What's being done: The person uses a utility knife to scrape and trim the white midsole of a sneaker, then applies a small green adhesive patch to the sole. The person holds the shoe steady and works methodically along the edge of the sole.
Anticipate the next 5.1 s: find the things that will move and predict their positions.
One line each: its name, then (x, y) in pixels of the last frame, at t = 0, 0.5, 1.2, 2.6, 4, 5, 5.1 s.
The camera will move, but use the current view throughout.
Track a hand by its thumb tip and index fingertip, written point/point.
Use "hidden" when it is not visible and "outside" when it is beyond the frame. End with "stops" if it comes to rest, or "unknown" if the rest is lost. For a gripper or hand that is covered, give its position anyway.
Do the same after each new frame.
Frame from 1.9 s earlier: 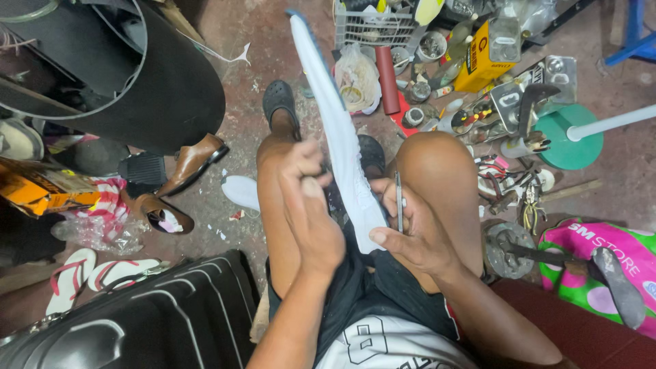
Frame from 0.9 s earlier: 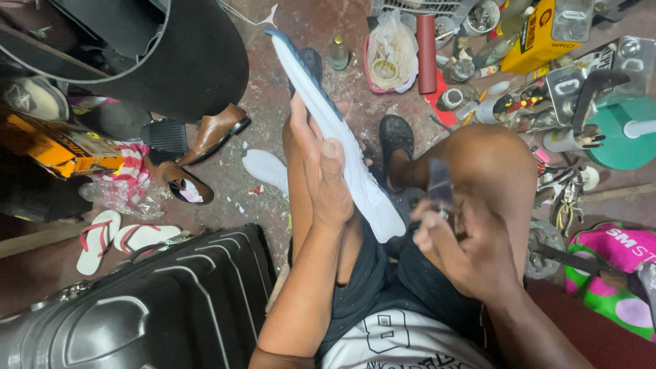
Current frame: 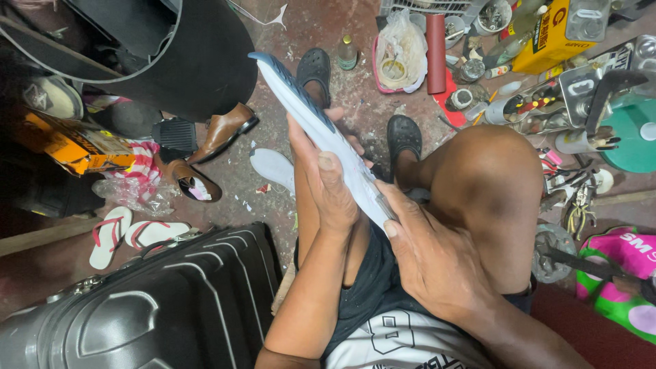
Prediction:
left hand: (324, 162)/(294, 99) (324, 164)/(294, 100) (327, 166)/(293, 102) (345, 163)/(299, 102) (348, 162)/(299, 104) (331, 161)/(289, 99) (332, 162)/(290, 98)

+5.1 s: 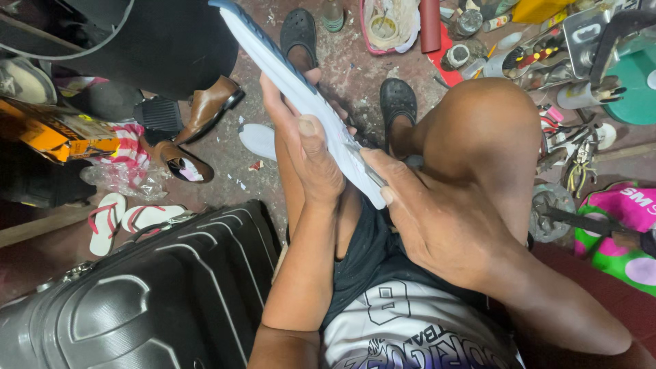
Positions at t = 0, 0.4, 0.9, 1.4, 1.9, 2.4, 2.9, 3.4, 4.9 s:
white sneaker sole with blue-gray tread: (310, 103) (310, 104) (315, 100) (316, 103) (309, 100) (309, 102) (313, 104) (316, 107) (325, 108)
metal utility knife: (376, 178) (370, 174) hidden hidden hidden hidden hidden hidden (391, 116)
left hand: (306, 126)/(264, 63) (314, 127)/(269, 66) (322, 128)/(271, 65) (319, 132)/(273, 69) (309, 132)/(261, 66) (310, 136)/(263, 68) (315, 131)/(266, 67) (315, 131)/(266, 68) (327, 133)/(278, 55)
right hand: (390, 201)/(373, 147) (389, 205)/(373, 144) (389, 211)/(373, 149) (389, 213)/(374, 153) (387, 217)/(372, 156) (391, 221)/(375, 161) (399, 231)/(374, 165) (404, 235)/(375, 169) (359, 145)/(384, 67)

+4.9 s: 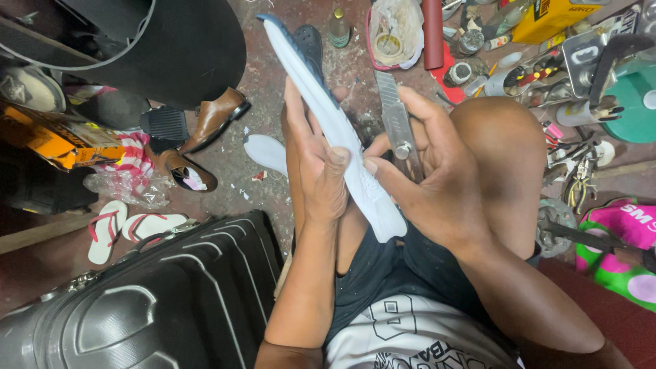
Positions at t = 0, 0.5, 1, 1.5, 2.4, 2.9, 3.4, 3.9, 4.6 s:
white sneaker sole with blue-gray tread: (337, 129) (334, 132) (371, 163) (374, 165) (378, 165) (382, 166) (386, 165) (376, 163) (384, 160)
metal utility knife: (401, 138) (396, 134) (423, 178) (408, 179) (407, 181) (407, 184) (410, 185) stops
left hand: (342, 156)/(292, 76) (326, 158)/(292, 78) (348, 147)/(378, 112) (354, 145)/(386, 118) (363, 149)/(382, 111) (365, 153)/(382, 111) (372, 154)/(379, 111) (361, 161)/(374, 112) (376, 161)/(382, 117)
right hand: (369, 165)/(395, 91) (380, 159)/(395, 98) (428, 190)/(430, 168) (411, 192)/(412, 171) (414, 194)/(414, 173) (414, 196)/(413, 174) (420, 199)/(416, 178) (420, 201)/(416, 176) (433, 200)/(417, 176)

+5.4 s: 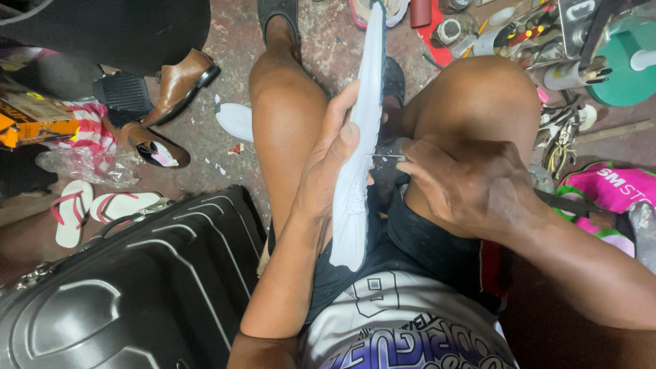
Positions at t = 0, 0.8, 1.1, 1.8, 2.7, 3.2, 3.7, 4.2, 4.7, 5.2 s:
white sneaker sole with blue-gray tread: (364, 138) (368, 138) (370, 138) (372, 137) (380, 139) (373, 135) (374, 136) (371, 139) (376, 143) (376, 146)
metal utility knife: (398, 157) (391, 158) (398, 163) (401, 163) (404, 167) (424, 169) (398, 165) (395, 165) (390, 166) (387, 162)
left hand: (349, 124)/(366, 79) (347, 125)/(368, 81) (353, 129)/(367, 81) (359, 132)/(372, 82) (378, 138)/(374, 88) (365, 137)/(368, 90) (364, 137)/(374, 90) (360, 138)/(374, 88) (364, 137)/(378, 91) (368, 132)/(385, 97)
right hand: (410, 173)/(410, 150) (399, 173)/(400, 152) (407, 176)/(407, 154) (413, 176)/(408, 152) (416, 184)/(421, 168) (432, 183)/(429, 159) (400, 183)/(409, 165) (398, 182)/(408, 166) (400, 179)/(414, 175) (402, 179)/(407, 168)

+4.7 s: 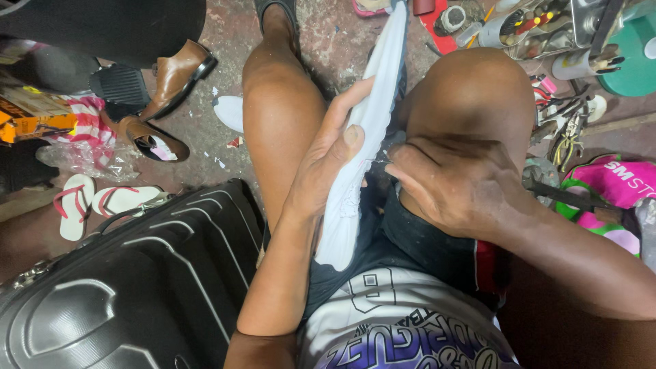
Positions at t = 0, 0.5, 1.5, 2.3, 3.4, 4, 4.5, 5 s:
left hand: (355, 132)/(371, 84) (360, 127)/(379, 90) (350, 121)/(378, 89) (364, 128)/(386, 91) (356, 123)/(379, 89) (352, 124)/(376, 89) (355, 122)/(382, 94) (350, 120)/(381, 92)
right hand: (394, 175)/(409, 170) (397, 175)/(401, 163) (395, 170)/(386, 149) (409, 180)/(399, 163) (401, 179)/(396, 160) (397, 175)/(376, 135) (394, 176)/(390, 153) (383, 180)/(396, 160)

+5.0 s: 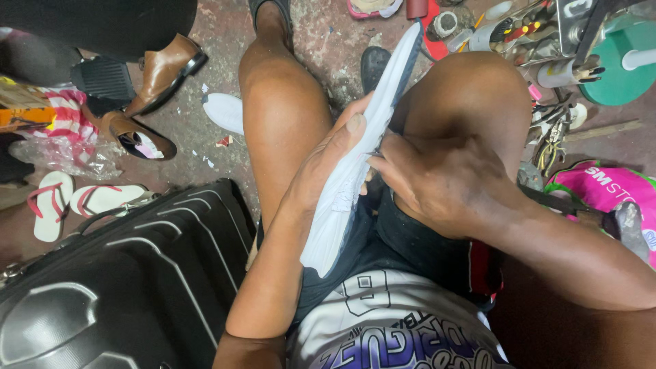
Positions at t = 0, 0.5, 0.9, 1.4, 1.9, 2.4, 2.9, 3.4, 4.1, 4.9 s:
metal utility knife: (375, 154) (376, 155) (401, 165) (404, 173) (395, 169) (398, 166) (400, 162) (401, 163) (402, 157) (396, 153)
right hand: (383, 181)/(397, 160) (379, 177)/(396, 151) (405, 182)/(401, 149) (406, 191)/(413, 152) (395, 191)/(403, 156) (402, 184)/(404, 142) (404, 180)/(403, 140) (403, 179)/(406, 145) (409, 173)/(410, 152) (403, 169)/(410, 153)

